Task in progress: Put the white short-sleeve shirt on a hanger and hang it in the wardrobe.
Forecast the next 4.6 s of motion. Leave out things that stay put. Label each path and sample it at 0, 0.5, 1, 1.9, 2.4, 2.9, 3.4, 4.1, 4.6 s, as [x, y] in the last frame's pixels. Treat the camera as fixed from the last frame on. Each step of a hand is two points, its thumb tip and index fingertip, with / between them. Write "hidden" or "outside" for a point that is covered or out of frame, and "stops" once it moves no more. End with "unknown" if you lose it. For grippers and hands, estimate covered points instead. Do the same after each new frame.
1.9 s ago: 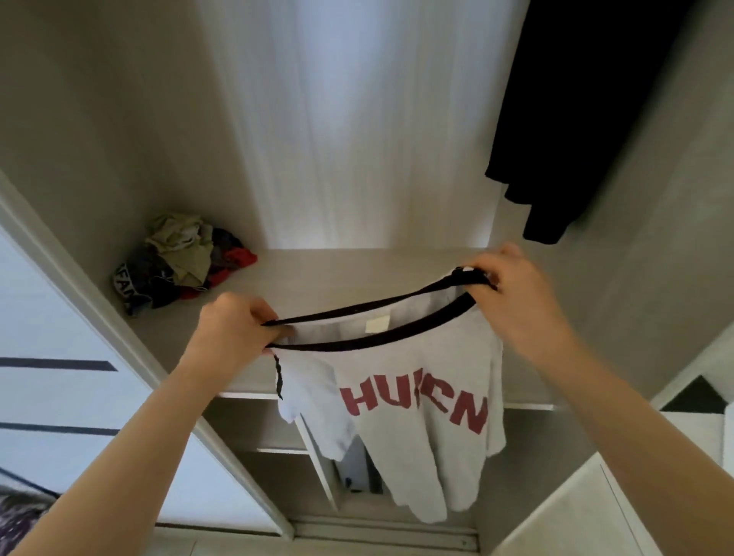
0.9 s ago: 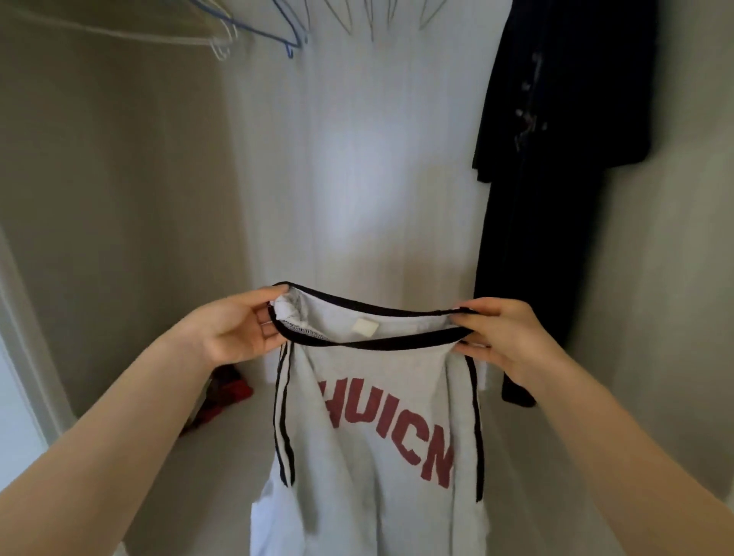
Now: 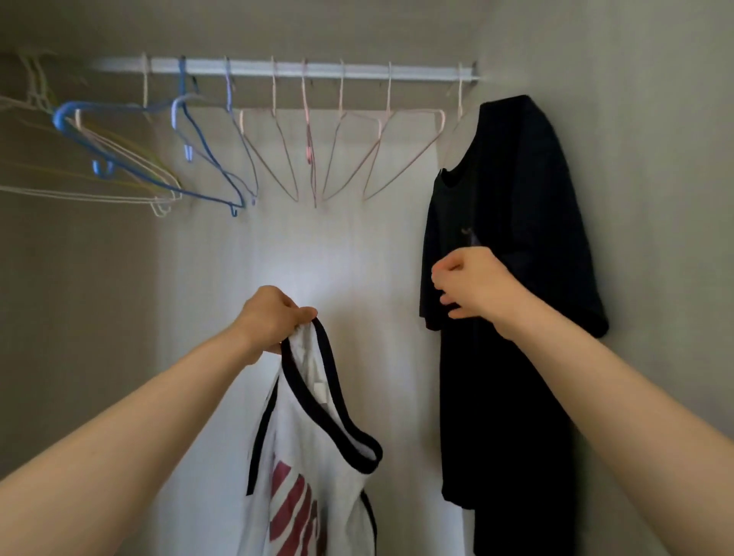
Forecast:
white short-sleeve shirt with red letters: [310, 481] [307, 407] [296, 374] [305, 477] outside outside outside [274, 528] [246, 511]
pink wire hanger: [399, 143] [399, 143] [386, 142] [398, 274] [360, 396] [317, 435] [294, 436] [307, 386] [296, 338]
left hand: [313, 312]/[299, 327] [296, 275]/[291, 285] [302, 240]/[284, 253] [298, 309]/[285, 319] [249, 387]/[234, 406] [231, 408]/[217, 426] [247, 396]/[224, 417] [287, 322]/[287, 334] [270, 287]/[270, 299]
right hand: [446, 279]/[439, 283] [451, 111]/[438, 130] [420, 127]/[402, 141] [434, 289]/[421, 291] [439, 413]/[427, 438] [411, 439]/[403, 471] [391, 438]/[384, 468] [407, 390]/[362, 417] [291, 483]/[288, 457]

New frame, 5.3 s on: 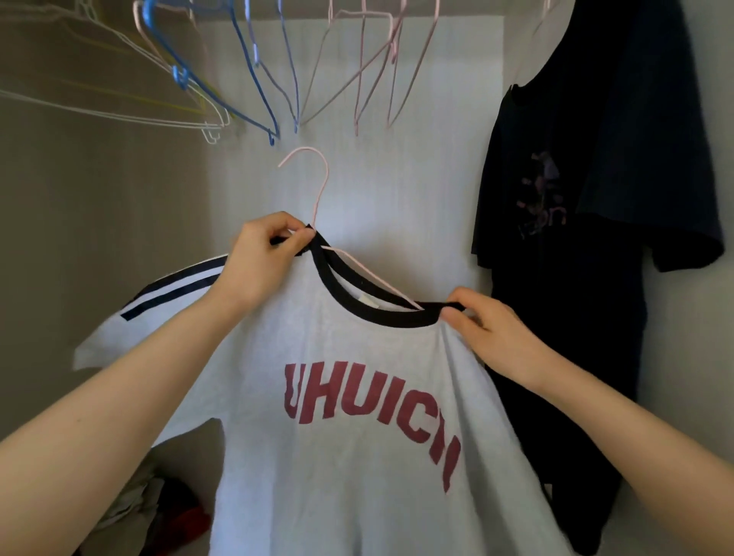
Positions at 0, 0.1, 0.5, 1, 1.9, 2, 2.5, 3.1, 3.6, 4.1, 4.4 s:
white short-sleeve shirt with red letters: [356, 418] [363, 418] [377, 410] [403, 393] [379, 381] [377, 381] [408, 365] [508, 329] [538, 235] [487, 219] [479, 230]
pink wire hanger: [333, 258] [350, 252] [386, 241] [418, 206] [356, 190] [360, 194] [389, 176] [481, 146] outside outside [470, 20]
left hand: [308, 230]/[311, 240] [325, 223]/[326, 232] [366, 221]/[375, 237] [313, 227]/[290, 252] [292, 222]/[265, 245] [296, 225]/[267, 246] [300, 233]/[305, 253] [411, 221]/[418, 234] [553, 135]/[533, 88] [498, 151]/[484, 104] [476, 165]/[478, 134]
right hand: [440, 309]/[443, 326] [436, 291]/[436, 311] [433, 251]/[440, 278] [496, 226]/[511, 255] [506, 223]/[499, 256] [486, 231]/[488, 260] [522, 213]/[500, 247] [614, 141]/[592, 178] outside/[579, 28] [524, 16]/[534, 8] [530, 44]/[522, 32]

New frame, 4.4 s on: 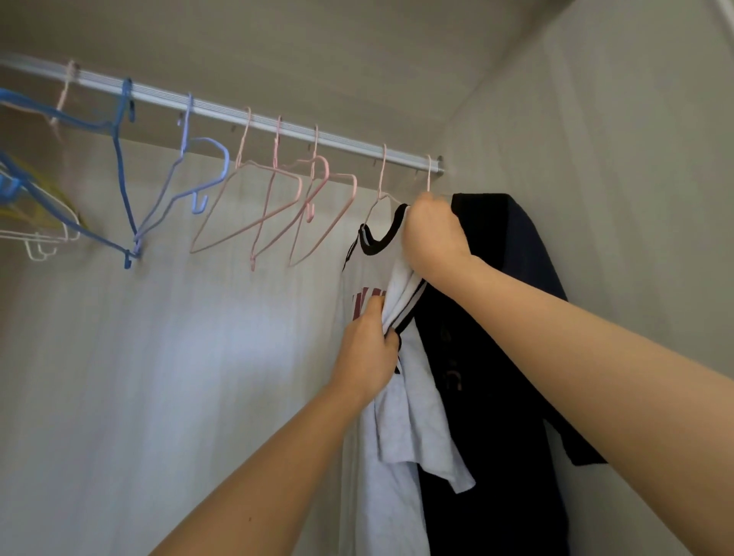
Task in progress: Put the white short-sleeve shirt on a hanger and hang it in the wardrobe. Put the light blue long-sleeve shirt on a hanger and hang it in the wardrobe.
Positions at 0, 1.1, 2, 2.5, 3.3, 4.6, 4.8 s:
white short-sleeve shirt with red letters: [396, 401] [467, 377] hidden hidden hidden hidden hidden
pink wire hanger: [381, 198] [434, 224] hidden hidden hidden hidden hidden
left hand: [386, 325]/[387, 293] [305, 555]/[323, 519] unknown
right hand: [429, 225]/[420, 215] [421, 501]/[404, 425] unknown

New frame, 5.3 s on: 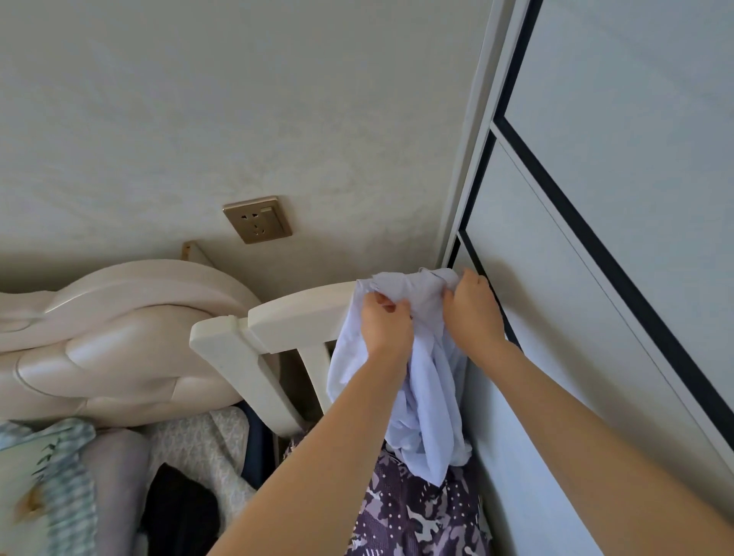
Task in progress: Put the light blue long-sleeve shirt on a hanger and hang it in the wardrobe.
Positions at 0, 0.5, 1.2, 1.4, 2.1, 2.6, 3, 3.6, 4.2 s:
light blue long-sleeve shirt: [419, 367] [369, 367] [325, 390] [318, 398] [290, 426] [281, 434] [257, 480] outside hidden
left hand: [395, 306]/[399, 309] [308, 337]/[303, 353] [238, 433]/[241, 438] [182, 442]/[191, 454] [87, 540]/[90, 552] [59, 538]/outside outside outside unknown
right hand: [456, 288]/[459, 285] [393, 333]/[394, 335] [316, 318]/[315, 328] [348, 314]/[344, 323] [370, 464]/[376, 458] [375, 394]/[365, 393] [392, 383]/[365, 392] unknown

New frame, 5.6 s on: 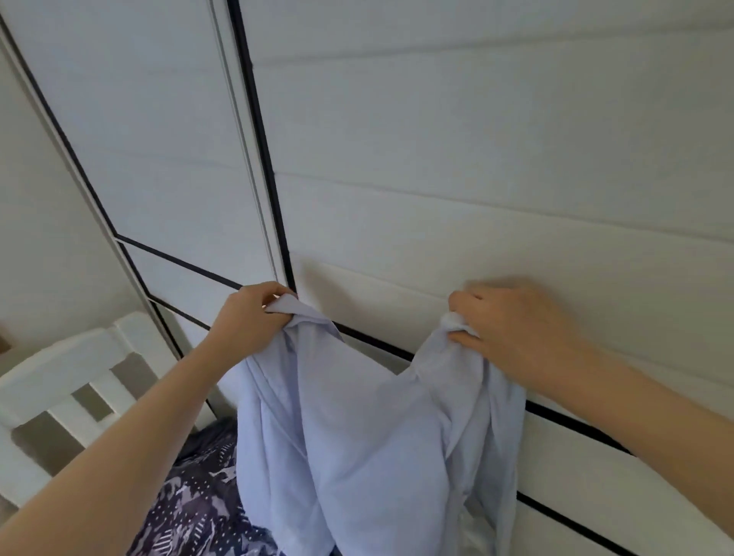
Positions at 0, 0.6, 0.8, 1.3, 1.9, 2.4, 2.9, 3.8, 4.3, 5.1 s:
light blue long-sleeve shirt: [373, 441] [536, 526] outside outside outside outside outside outside outside outside
left hand: [281, 311]/[296, 299] [422, 364]/[454, 352] [496, 399]/[532, 397] outside outside outside outside unknown
right hand: [442, 323]/[461, 316] [663, 391]/[699, 399] outside outside unknown

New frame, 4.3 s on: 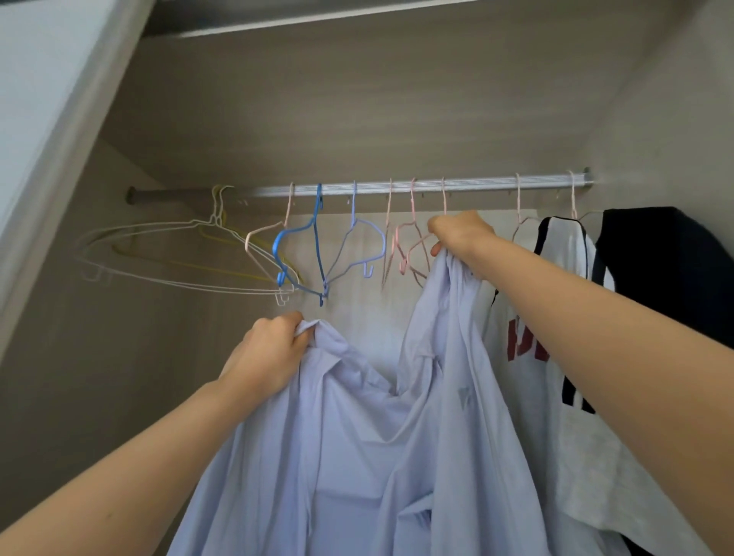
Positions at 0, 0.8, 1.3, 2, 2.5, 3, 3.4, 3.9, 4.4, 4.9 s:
light blue long-sleeve shirt: [367, 453] [346, 451] [353, 479] outside outside hidden hidden hidden hidden hidden
pink wire hanger: [442, 235] [447, 238] [470, 223] [507, 313] [502, 471] outside outside outside outside outside
left hand: [305, 325]/[292, 346] [291, 339]/[278, 359] [279, 349]/[263, 376] [260, 449]/[243, 487] outside outside outside outside outside outside
right hand: [431, 230]/[435, 246] [412, 236]/[414, 254] [452, 255]/[456, 258] [495, 387]/[502, 396] [541, 459]/[552, 516] [461, 552]/outside outside outside outside outside

